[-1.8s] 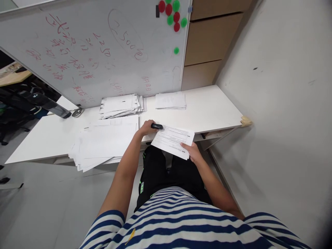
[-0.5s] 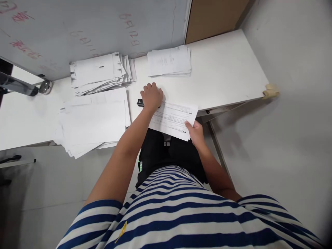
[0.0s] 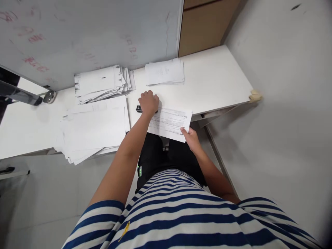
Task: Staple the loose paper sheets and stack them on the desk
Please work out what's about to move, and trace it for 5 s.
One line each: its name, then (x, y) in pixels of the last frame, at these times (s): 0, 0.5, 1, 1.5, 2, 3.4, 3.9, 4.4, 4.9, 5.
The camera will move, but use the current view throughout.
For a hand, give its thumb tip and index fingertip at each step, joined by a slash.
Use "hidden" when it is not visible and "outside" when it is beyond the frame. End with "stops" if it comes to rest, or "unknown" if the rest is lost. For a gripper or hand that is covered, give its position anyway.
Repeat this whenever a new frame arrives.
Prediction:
paper sheets with dense printed lines: (170, 123) (175, 121) (190, 112) (97, 86) (96, 84) stops
lightly printed paper sheets: (164, 72) (164, 72) (164, 72) (164, 72) (164, 72) (165, 71) (162, 68) (189, 103) (173, 129) (173, 128)
left hand: (156, 93)/(154, 94) (147, 104)/(147, 108) (147, 103)/(146, 107) (148, 107)/(147, 107) (147, 105)/(148, 108) (147, 104)/(147, 109) (147, 104)/(147, 108) (143, 105)/(143, 101) (166, 120)/(166, 119) (165, 121)/(164, 121)
right hand: (181, 127)/(179, 125) (190, 123)/(188, 124) (203, 120)/(201, 117) (116, 83)/(120, 87) (139, 83)/(140, 76) (166, 81)/(171, 75) (172, 78)/(171, 73) (193, 109)/(188, 108) (187, 124)/(178, 127) (188, 125)/(178, 127)

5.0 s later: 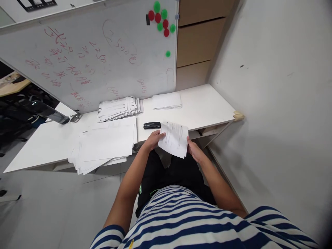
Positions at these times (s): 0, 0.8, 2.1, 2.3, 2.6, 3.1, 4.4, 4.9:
lightly printed paper sheets: (174, 139) (175, 143) (176, 140) (180, 138) (178, 135) (173, 136) (174, 134) (184, 133)
left hand: (167, 133)/(167, 134) (169, 142)/(169, 143) (163, 129)/(162, 128) (156, 126)/(155, 120) (156, 127)/(154, 124) (155, 128)/(154, 125) (154, 118)/(155, 121) (159, 127)/(156, 124)
right hand: (186, 136)/(179, 140) (181, 147)/(180, 146) (187, 142)/(187, 141) (191, 140)/(191, 139) (189, 139)/(189, 139) (183, 138)/(183, 137) (187, 138)/(187, 140) (200, 136)/(200, 138)

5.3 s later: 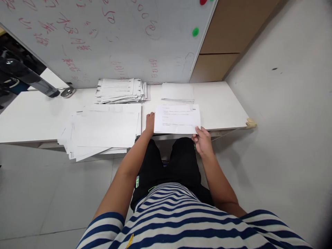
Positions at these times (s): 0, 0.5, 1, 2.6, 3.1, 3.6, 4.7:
lightly printed paper sheets: (177, 118) (120, 90) stops
paper sheets with blank top page: (177, 92) (177, 92) (177, 92) (181, 85) (197, 121) (185, 129) (175, 131)
right hand: (194, 125)/(195, 129) (132, 94)/(136, 94) (176, 98)/(182, 93) (189, 97)/(188, 92) (195, 128)/(191, 127) (189, 137)/(186, 126) (189, 134)/(194, 123)

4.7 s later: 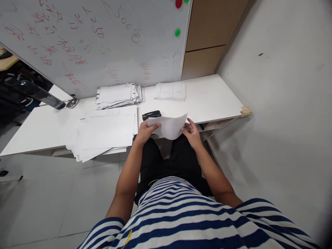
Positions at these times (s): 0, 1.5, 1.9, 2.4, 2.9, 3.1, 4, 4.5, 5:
paper sheets with blank top page: (168, 127) (173, 131) (179, 134) (179, 124) (174, 125) (173, 126) (173, 128) stops
left hand: (159, 124)/(158, 122) (154, 119)/(152, 115) (156, 118)/(153, 113) (157, 120)/(151, 116) (153, 125)/(154, 115) (153, 121)/(154, 114) (157, 121)/(159, 116) (157, 121)/(159, 115) (165, 106)/(161, 109)
right hand: (181, 128)/(186, 117) (186, 138)/(186, 141) (192, 139)/(191, 142) (192, 132)/(191, 134) (186, 131)/(185, 132) (185, 134)/(185, 134) (183, 136)/(185, 138) stops

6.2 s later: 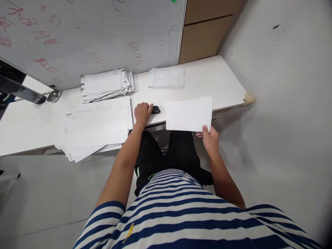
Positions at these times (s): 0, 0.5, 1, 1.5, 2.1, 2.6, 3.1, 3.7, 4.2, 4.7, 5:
paper sheets with blank top page: (189, 115) (188, 116) (126, 86) (115, 84) (103, 83) stops
right hand: (203, 124)/(200, 128) (202, 125)/(199, 127) (143, 86)/(143, 92) unknown

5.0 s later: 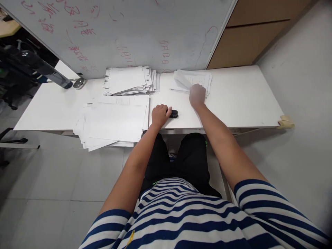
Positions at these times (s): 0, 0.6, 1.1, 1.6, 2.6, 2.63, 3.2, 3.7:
black stapler: (170, 113) (162, 112) stops
paper sheets with printed table: (191, 81) (206, 126) (200, 111) (189, 111) (200, 129) (199, 130) (194, 128) (193, 128)
left hand: (170, 107)/(167, 112) (189, 119)/(188, 116) (191, 111)/(188, 107) (182, 114)/(180, 113) (167, 113)/(163, 108) (167, 113)/(163, 108) (166, 115)/(163, 109) (167, 116)/(164, 110)
right hand: (191, 86)/(189, 88) (218, 123)/(214, 122) (204, 115)/(203, 113) (195, 121)/(198, 115) (216, 135)/(211, 132) (215, 134)/(210, 132) (212, 131)/(207, 129) (211, 129)/(206, 127)

